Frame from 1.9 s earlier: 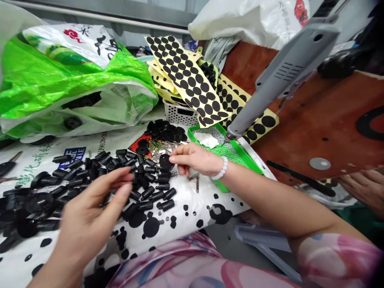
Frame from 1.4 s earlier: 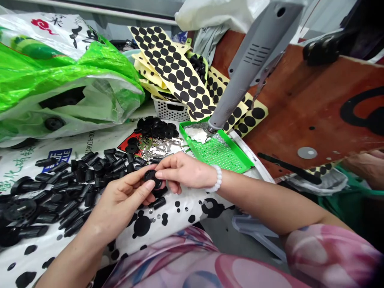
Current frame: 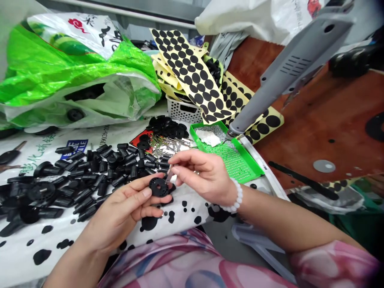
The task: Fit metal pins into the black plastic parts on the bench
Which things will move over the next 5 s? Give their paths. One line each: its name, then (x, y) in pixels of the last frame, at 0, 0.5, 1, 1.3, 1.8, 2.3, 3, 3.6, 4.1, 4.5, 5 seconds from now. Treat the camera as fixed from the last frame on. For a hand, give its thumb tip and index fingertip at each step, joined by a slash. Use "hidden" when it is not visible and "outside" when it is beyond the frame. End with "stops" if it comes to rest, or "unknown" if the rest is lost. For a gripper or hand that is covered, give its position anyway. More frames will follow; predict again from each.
black plastic disc: (159, 187) (159, 188) (162, 189) (163, 190) (165, 196) (164, 196) (160, 204) (161, 208) (184, 189) (185, 183) (166, 197)
flat metal pin: (168, 174) (164, 184) (162, 188) (166, 189) (165, 192) (165, 195) (162, 204) (167, 206) (188, 187) (188, 181) (183, 187)
black plastic cylinder: hidden hidden hidden hidden hidden hidden hidden hidden hidden (139, 174) (154, 198)
left hand: (154, 187)/(162, 175) (160, 194)/(163, 177) (158, 193)/(159, 178) (160, 195)/(162, 181) (163, 203)/(170, 189) (157, 199)/(167, 193) (152, 204)/(165, 203) (156, 205)/(171, 203) (142, 173)/(130, 166) (136, 177)/(136, 169) (154, 202)/(167, 191)
right hand: (175, 167)/(170, 162) (169, 187)/(164, 189) (168, 191)/(162, 188) (168, 191)/(166, 188) (172, 193)/(165, 197) (160, 216)/(157, 185) (156, 230)/(149, 192) (168, 210)/(160, 205) (192, 190)/(189, 189) (191, 183)/(189, 181) (171, 196)/(165, 195)

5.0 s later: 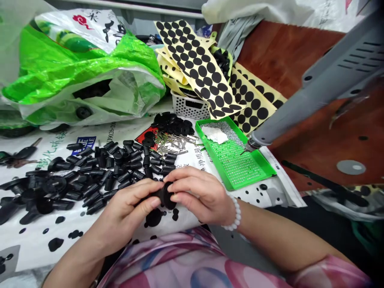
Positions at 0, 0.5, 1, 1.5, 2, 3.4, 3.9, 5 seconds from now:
flat metal pin: (187, 186) (182, 191) (178, 195) (179, 194) (180, 193) hidden hidden hidden
flat metal pin: hidden hidden hidden hidden hidden (197, 172) hidden (167, 182)
left hand: (158, 199)/(170, 189) (159, 195)/(160, 189) (160, 200)/(162, 195) (164, 197)/(164, 192) (163, 197)/(167, 193) (146, 141)/(144, 135) (176, 131)/(174, 130) (164, 192)/(162, 175)
right hand: (174, 195)/(168, 194) (170, 211)/(161, 186) (164, 227)/(162, 180) (166, 214)/(169, 186) (168, 203)/(166, 194) (195, 160)/(193, 159) (198, 172)/(198, 177) (176, 184)/(171, 180)

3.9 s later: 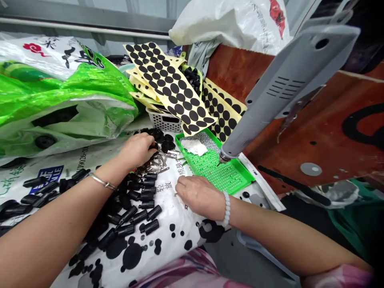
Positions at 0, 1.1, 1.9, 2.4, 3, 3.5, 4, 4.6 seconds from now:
black plastic disc: hidden (135, 219) (140, 223) (124, 220) (134, 227) (133, 230) (133, 226) (140, 228)
flat metal pin: hidden (139, 217) (139, 220) (140, 223) (135, 228) hidden hidden hidden
left hand: (156, 149)/(153, 148) (140, 225)/(137, 205) (140, 230)/(140, 209) (129, 223)/(133, 206) (144, 229)/(140, 211) (131, 232)/(136, 206) (142, 232)/(135, 205) (139, 241)/(142, 208)
right hand: (181, 191)/(181, 196) (148, 218)/(143, 213) (148, 221)/(142, 225) (157, 226)/(143, 229) (147, 226)/(140, 229) (139, 241)/(137, 244) (137, 230)/(136, 232) (141, 226)/(140, 232)

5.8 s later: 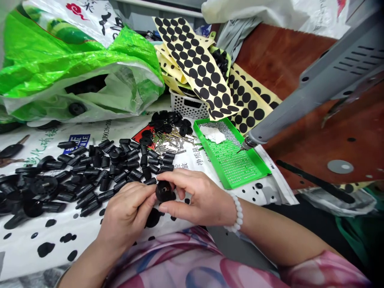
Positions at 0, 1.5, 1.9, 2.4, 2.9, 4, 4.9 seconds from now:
black plastic disc: (164, 191) (194, 187) (208, 182) (193, 177) (177, 185) (171, 196) (169, 195)
flat metal pin: (164, 190) (193, 185) (206, 180) (194, 174) (180, 182) hidden (176, 194)
black plastic cylinder: hidden hidden hidden (166, 176) (166, 186) (159, 198) (160, 197)
left hand: (154, 195)/(160, 193) (166, 186)/(169, 172) (167, 169)/(165, 165) (170, 179)/(170, 169) (168, 188)/(171, 177) (161, 199)/(174, 193) (160, 201)/(171, 195)
right hand: (161, 209)/(156, 182) (201, 189)/(198, 186) (215, 182)/(212, 180) (201, 177)/(199, 176) (183, 185)/(178, 183) (171, 217)/(161, 182) (163, 218)/(171, 189)

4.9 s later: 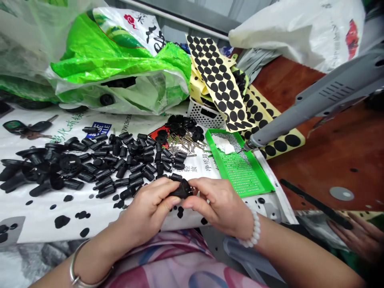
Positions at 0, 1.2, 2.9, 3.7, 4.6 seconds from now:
left hand: (176, 194)/(185, 191) (178, 191)/(185, 182) (144, 132)/(140, 125) (199, 132)/(188, 132) (154, 160)/(168, 159)
right hand: (183, 207)/(186, 186) (186, 188)/(189, 195) (201, 150)/(201, 148) (210, 186)/(206, 190) (203, 175)/(204, 176)

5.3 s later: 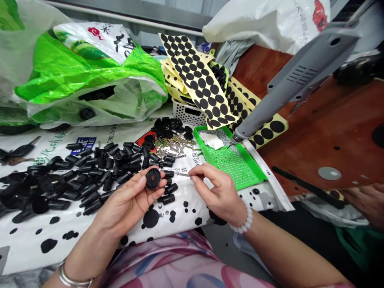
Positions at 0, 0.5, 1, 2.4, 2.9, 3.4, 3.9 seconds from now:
black plastic disc: (153, 178) (158, 183) (159, 184) (164, 189) (164, 194) (166, 193) (196, 175)
flat metal pin: (184, 175) (167, 181) (163, 185) (167, 186) (165, 192) (170, 189) (194, 174)
left hand: (149, 177)/(155, 169) (156, 184)/(156, 172) (160, 188)/(157, 173) (158, 195)/(165, 181) (158, 195)/(168, 190) (163, 192)/(175, 191) (161, 199)/(161, 189)
right hand: (195, 178)/(190, 178) (178, 181)/(172, 184) (167, 187)/(160, 185) (158, 207)/(158, 177) (154, 214)/(156, 186) (171, 193)/(168, 190) (201, 175)/(200, 173)

